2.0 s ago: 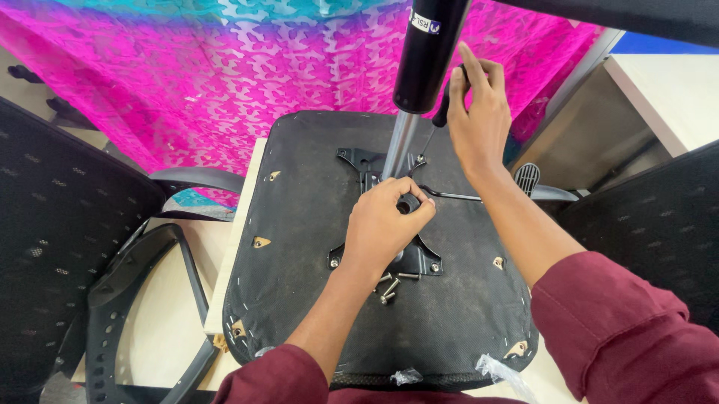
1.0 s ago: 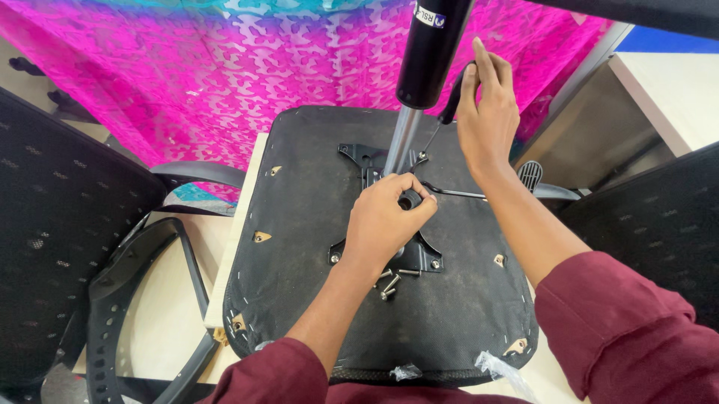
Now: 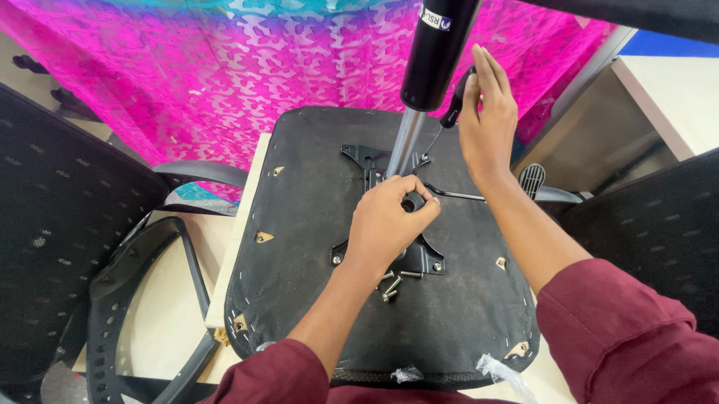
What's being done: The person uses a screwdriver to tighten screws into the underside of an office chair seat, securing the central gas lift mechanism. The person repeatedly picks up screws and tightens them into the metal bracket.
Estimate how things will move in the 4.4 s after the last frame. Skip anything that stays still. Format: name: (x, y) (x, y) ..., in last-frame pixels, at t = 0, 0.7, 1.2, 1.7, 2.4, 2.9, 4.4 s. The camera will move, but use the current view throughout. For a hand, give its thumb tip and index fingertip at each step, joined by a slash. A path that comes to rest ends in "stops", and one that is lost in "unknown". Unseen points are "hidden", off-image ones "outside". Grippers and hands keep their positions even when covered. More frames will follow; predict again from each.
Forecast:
right hand: (469, 72)/(473, 46) (469, 74)/(474, 43) (460, 78)/(465, 59) (467, 74)/(474, 43) (466, 74)/(472, 46) (462, 77)/(467, 54) (460, 79)/(468, 62)

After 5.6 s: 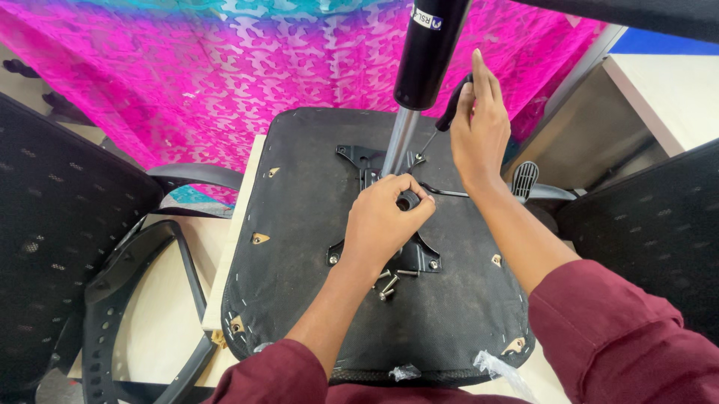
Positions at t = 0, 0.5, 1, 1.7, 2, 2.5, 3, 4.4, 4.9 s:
right hand: (464, 83)/(472, 50) (453, 81)/(461, 59) (460, 83)/(467, 60) (463, 82)/(475, 55) (460, 80)/(467, 64) (460, 75)/(469, 60) (459, 65)/(467, 46) (464, 81)/(469, 59) (465, 77)/(476, 60)

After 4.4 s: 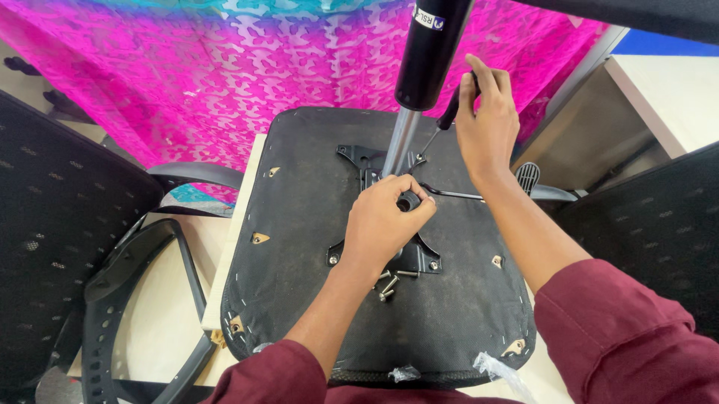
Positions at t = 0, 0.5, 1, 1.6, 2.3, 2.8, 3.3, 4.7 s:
black-handled screwdriver: (449, 114) (453, 113) (446, 114) (445, 115) (447, 113) (467, 126) (434, 134) (370, 183)
silver screw: hidden hidden hidden hidden hidden hidden (367, 269) (338, 136)
left hand: (431, 202)/(419, 201) (430, 202)/(417, 202) (430, 201)/(417, 199) (430, 201)/(418, 203) (429, 202)/(416, 202) (413, 185)/(408, 188) (380, 278)/(367, 267) (337, 137)/(337, 132)
right hand: (466, 81)/(471, 59) (467, 77)/(478, 60) (459, 80)/(471, 47) (455, 80)/(463, 66) (451, 78)/(469, 72) (470, 93)/(499, 90) (411, 110)/(412, 104) (352, 187)/(349, 177)

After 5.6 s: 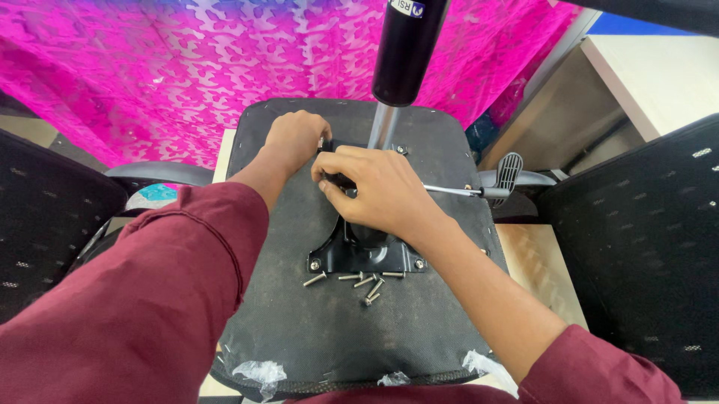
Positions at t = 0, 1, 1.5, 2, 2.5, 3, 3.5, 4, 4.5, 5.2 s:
black-handled screwdriver: (351, 182) (353, 182) (352, 182) (352, 182) (353, 182) (347, 171) (341, 168) (299, 129) (293, 67) (305, 75)
left hand: (318, 140)/(325, 135) (321, 140)/(324, 137) (321, 139)/(324, 140) (321, 142)/(326, 142) (321, 139)/(323, 139) (328, 151)/(334, 116) (350, 171)/(336, 133) (298, 126)/(241, 85) (293, 62)/outside (313, 73)/(285, 6)
right hand: (325, 187)/(323, 177) (325, 188)/(323, 176) (326, 187)/(323, 175) (327, 187)/(324, 175) (327, 187)/(324, 175) (320, 178)/(320, 155) (317, 182)/(320, 150) (326, 183)/(344, 166) (327, 190)/(353, 202) (329, 186)/(351, 201)

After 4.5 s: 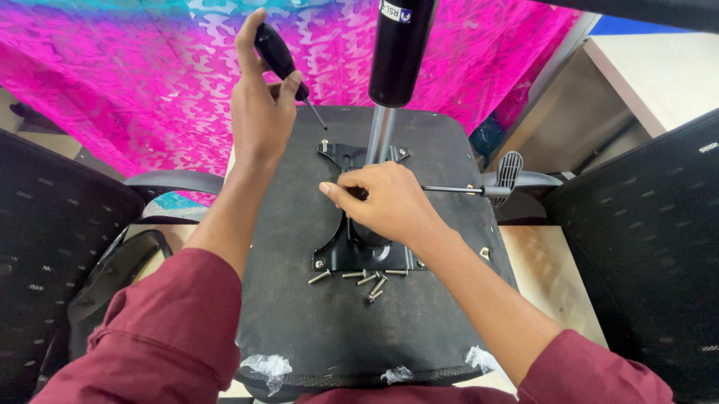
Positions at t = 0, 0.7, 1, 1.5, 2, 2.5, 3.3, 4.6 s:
black-handled screwdriver: (293, 79) (305, 86) (314, 89) (326, 105) (320, 100) (322, 83) (324, 84) (318, 86)
left hand: (293, 75)/(253, 16) (313, 84)/(285, 25) (321, 90)/(299, 30) (336, 108)/(330, 55) (330, 109)/(319, 52) (327, 40)/(321, 7) (337, 35)/(331, 15) (320, 34)/(317, 11)

